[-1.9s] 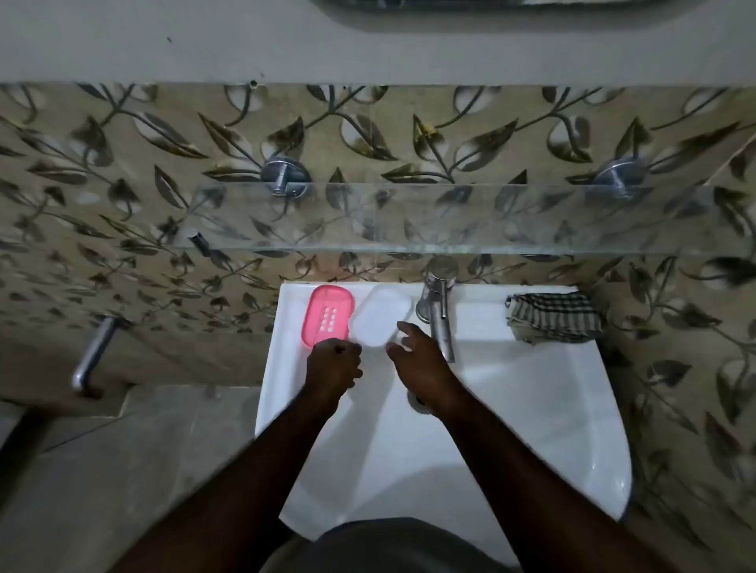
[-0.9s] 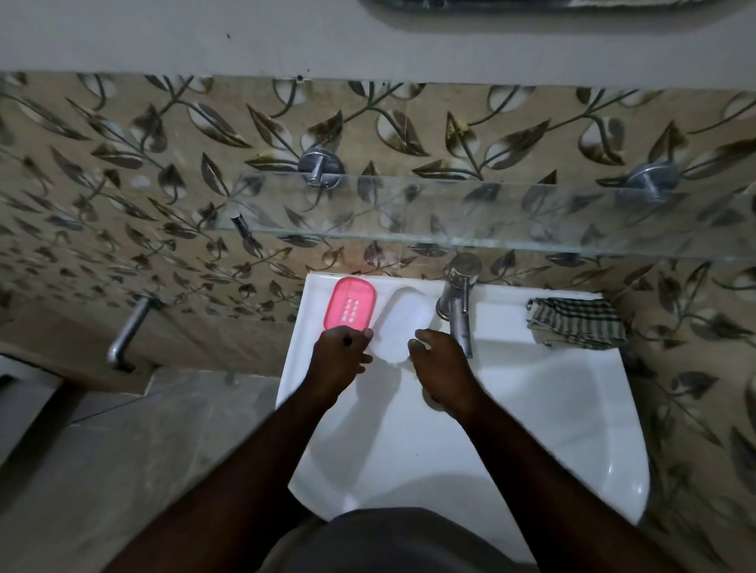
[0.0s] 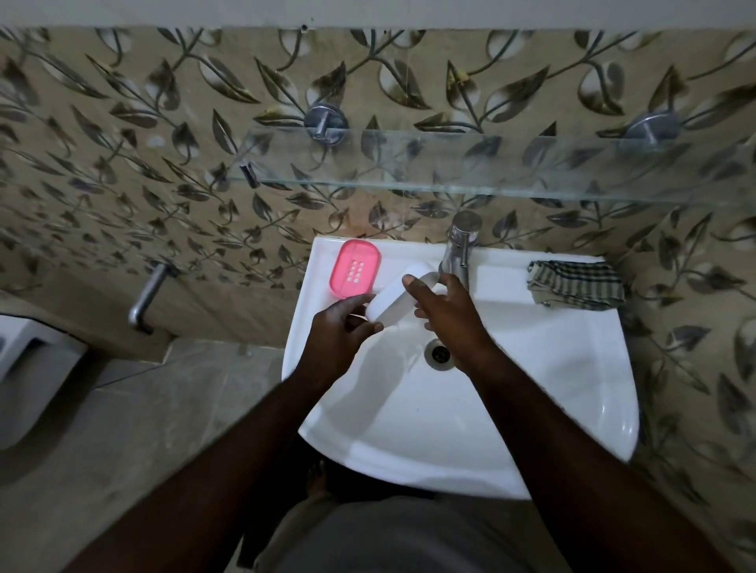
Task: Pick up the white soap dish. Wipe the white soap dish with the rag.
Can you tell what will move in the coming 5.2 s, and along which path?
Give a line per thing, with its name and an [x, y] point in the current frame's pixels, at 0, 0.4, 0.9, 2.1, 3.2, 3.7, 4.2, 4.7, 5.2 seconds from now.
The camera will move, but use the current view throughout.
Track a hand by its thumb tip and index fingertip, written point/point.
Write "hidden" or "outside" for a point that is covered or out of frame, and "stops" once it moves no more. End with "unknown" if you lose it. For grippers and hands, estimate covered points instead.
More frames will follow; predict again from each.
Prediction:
white soap dish: [398, 295] [401, 298] [406, 297] [479, 304] [435, 288] [418, 260] [411, 278] [375, 294] [360, 274]
checkered rag: [575, 285] [575, 285] [575, 285] [575, 285] [575, 285] [579, 279] [528, 289] [446, 315] [418, 250]
left hand: [382, 327]/[378, 299] [379, 313]/[370, 293] [397, 313]/[375, 276] [373, 254]/[383, 265] [437, 267]/[438, 291] [404, 233]/[431, 250] [395, 255]/[431, 267] [356, 271]/[390, 279] [336, 242]/[387, 250]
right hand: [405, 277]/[425, 275] [422, 307]/[430, 281] [429, 303]/[430, 275] [467, 327]/[505, 293] [479, 261]/[477, 267] [548, 299]/[558, 286] [569, 273]/[545, 264] [448, 297]/[434, 289] [406, 245]/[411, 232]

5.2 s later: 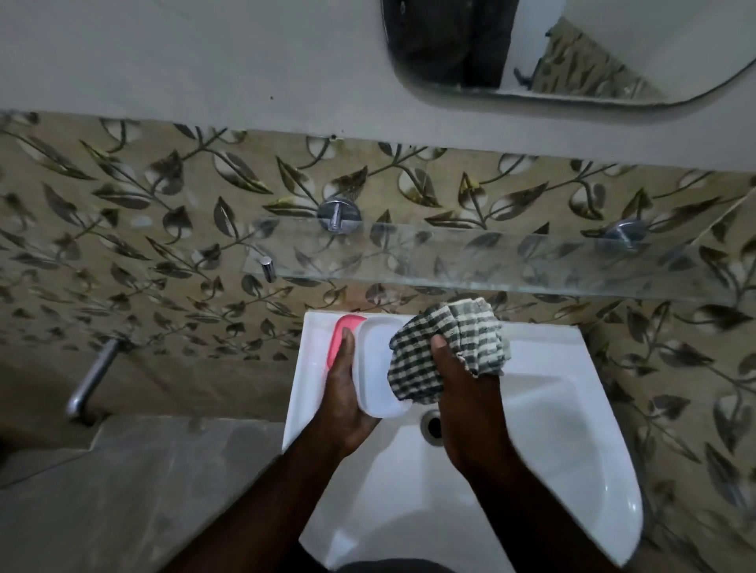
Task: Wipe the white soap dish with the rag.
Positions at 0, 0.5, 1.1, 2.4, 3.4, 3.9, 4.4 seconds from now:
white soap dish: [378, 365] [386, 379] [382, 382] [376, 369] [373, 325] [379, 355] [365, 328]
checkered rag: [446, 346] [418, 335] [417, 344] [412, 316] [405, 332] [418, 302] [398, 326]
left hand: [352, 332]/[398, 336] [378, 322]/[418, 326] [380, 325]/[420, 326] [360, 298]/[400, 301] [362, 289]/[413, 306] [365, 292]/[408, 299] [353, 288]/[403, 303]
right hand: [435, 342]/[436, 327] [396, 333]/[404, 310] [406, 331]/[401, 317] [375, 326]/[381, 301] [374, 345]/[380, 314] [379, 313]/[386, 291] [365, 342]/[370, 315]

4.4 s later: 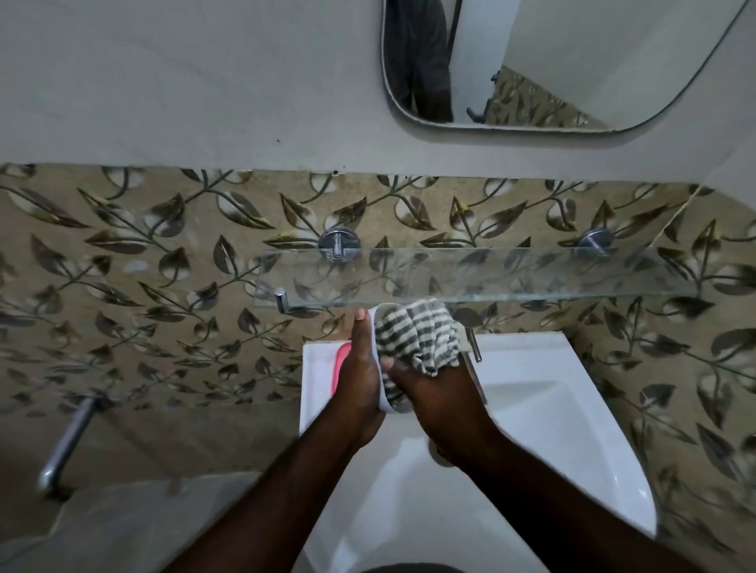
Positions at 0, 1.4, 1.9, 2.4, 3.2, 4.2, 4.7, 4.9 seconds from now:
white soap dish: [380, 348] [395, 409] [407, 400] [447, 396] [444, 403] [424, 356] [427, 354] [431, 342]
checkered rag: [417, 340] [428, 354] [471, 352] [490, 348] [485, 374] [453, 403] [438, 402] [443, 391]
left hand: [366, 310]/[413, 320] [370, 339]/[414, 341] [377, 353]/[416, 354] [433, 376]/[446, 354] [451, 354]/[456, 370] [404, 327]/[433, 345] [410, 316]/[418, 337] [414, 316]/[430, 333]
right hand: [385, 360]/[387, 334] [391, 373]/[394, 341] [465, 348]/[456, 335] [474, 347]/[458, 346] [475, 357]/[455, 357] [444, 423]/[448, 422] [432, 420]/[434, 408] [426, 413]/[437, 404]

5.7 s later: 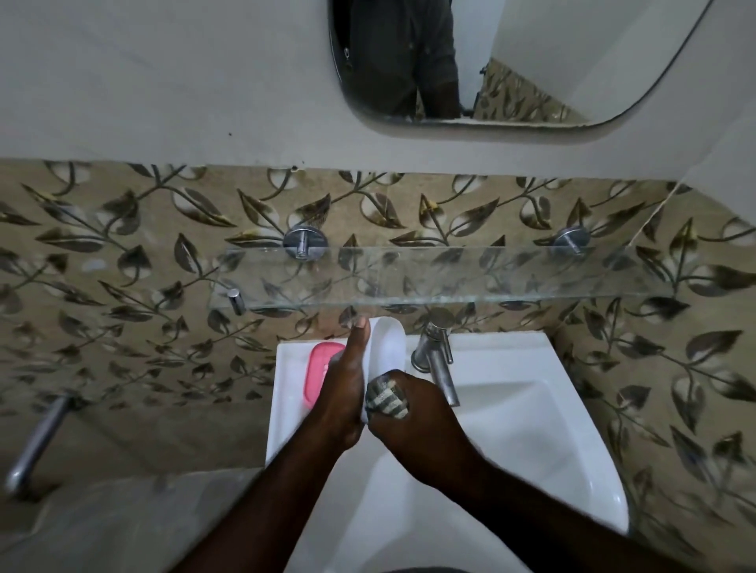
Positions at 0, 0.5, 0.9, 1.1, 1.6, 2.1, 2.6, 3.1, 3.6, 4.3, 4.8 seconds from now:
white soap dish: [385, 354] [371, 366] [369, 361] [369, 363] [365, 351] [374, 362] [369, 366] [367, 362] [370, 359] [387, 355] [392, 372]
checkered rag: [386, 398] [378, 427] [385, 395] [379, 391] [365, 397] [378, 407] [387, 395] [383, 390] [379, 391] [406, 392] [389, 414]
left hand: [368, 319]/[386, 335] [356, 320]/[376, 341] [366, 334]/[391, 354] [368, 357]/[388, 369] [352, 343]/[376, 333] [355, 344]/[382, 341] [351, 341]/[376, 339] [352, 339]/[372, 335] [364, 336]/[386, 338] [379, 330]/[410, 349] [389, 340]/[410, 370]
right hand: [367, 414]/[372, 408] [377, 437]/[363, 424] [362, 403]/[370, 397] [351, 403]/[357, 393] [348, 411]/[344, 392] [368, 412]/[366, 400] [387, 406]/[381, 388] [378, 398]/[374, 395] [369, 400]/[369, 392] [380, 404]/[396, 396] [375, 426]/[375, 426]

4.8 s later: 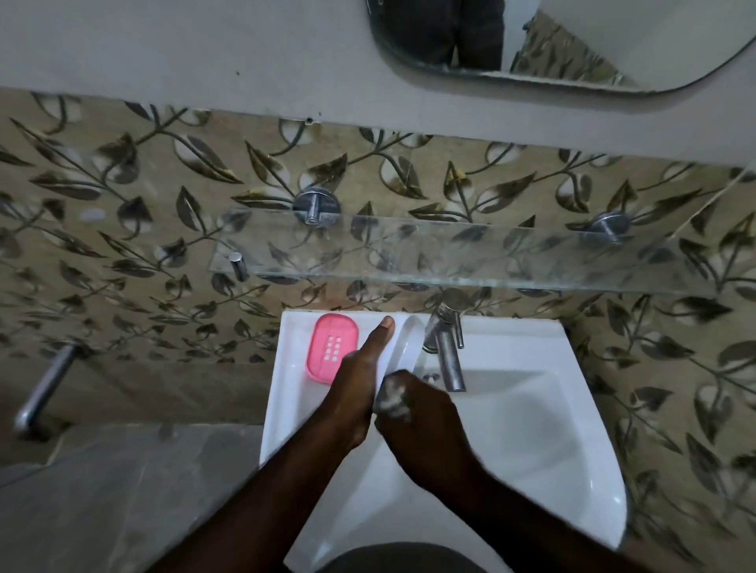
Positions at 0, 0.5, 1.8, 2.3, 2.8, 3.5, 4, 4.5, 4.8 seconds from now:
white soap dish: [399, 354] [394, 362] [372, 358] [367, 347] [358, 357] [358, 312] [385, 350] [394, 376] [402, 371]
checkered rag: [393, 398] [397, 386] [375, 391] [374, 392] [375, 340] [378, 346] [403, 341] [410, 356] [405, 388]
left hand: [399, 321]/[419, 353] [395, 321]/[422, 349] [348, 329]/[406, 356] [343, 315]/[388, 336] [349, 309]/[374, 323] [323, 293]/[377, 305] [370, 301]/[410, 314] [377, 314]/[415, 331] [397, 328]/[411, 357]
right hand: [378, 409]/[378, 409] [415, 412]/[399, 407] [385, 412]/[357, 390] [402, 403]/[357, 407] [382, 359]/[361, 325] [367, 342]/[358, 333] [387, 344]/[377, 328] [443, 365]/[408, 347] [414, 396]/[398, 368]

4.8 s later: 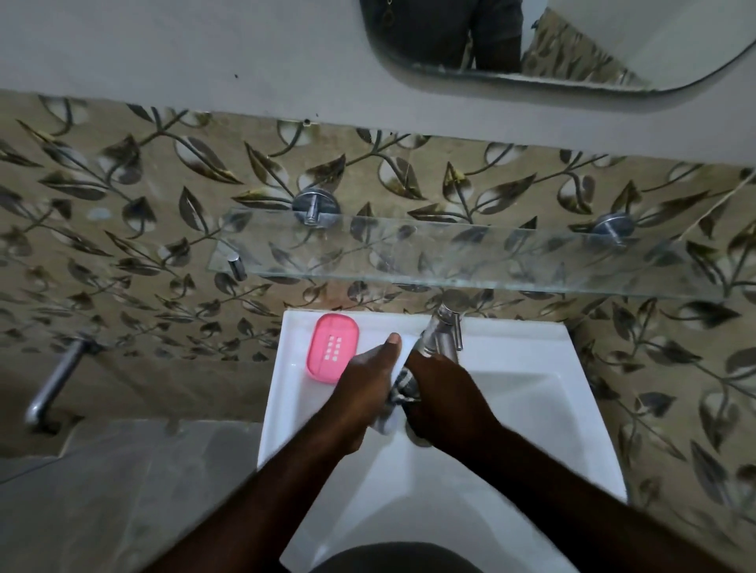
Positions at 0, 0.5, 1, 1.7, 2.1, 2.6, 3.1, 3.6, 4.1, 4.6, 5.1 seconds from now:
white soap dish: [399, 372] [416, 356] [398, 375] [397, 361] [391, 356] [373, 354] [376, 362] [375, 360] [361, 353] [359, 378] hidden
checkered rag: [402, 390] [448, 356] [400, 414] [401, 409] [414, 378] [444, 368] [432, 386] [414, 381] [414, 385] [379, 374] [362, 379]
left hand: [394, 330]/[408, 358] [415, 326]/[437, 349] [391, 335]/[409, 349] [388, 328]/[407, 338] [390, 322]/[409, 328] [384, 320]/[382, 334] [385, 355]/[377, 328] [396, 381]/[392, 361] [388, 375]/[375, 342] [384, 384]/[395, 365] [378, 377]/[398, 365]
right hand: [410, 398]/[396, 369] [428, 347]/[417, 339] [420, 427]/[391, 419] [385, 400]/[388, 407] [390, 379]/[392, 383] [430, 367]/[428, 351] [412, 378]/[412, 360] [399, 380]/[402, 374] [404, 371]/[393, 356] [385, 401]/[354, 353] [376, 405]/[344, 353]

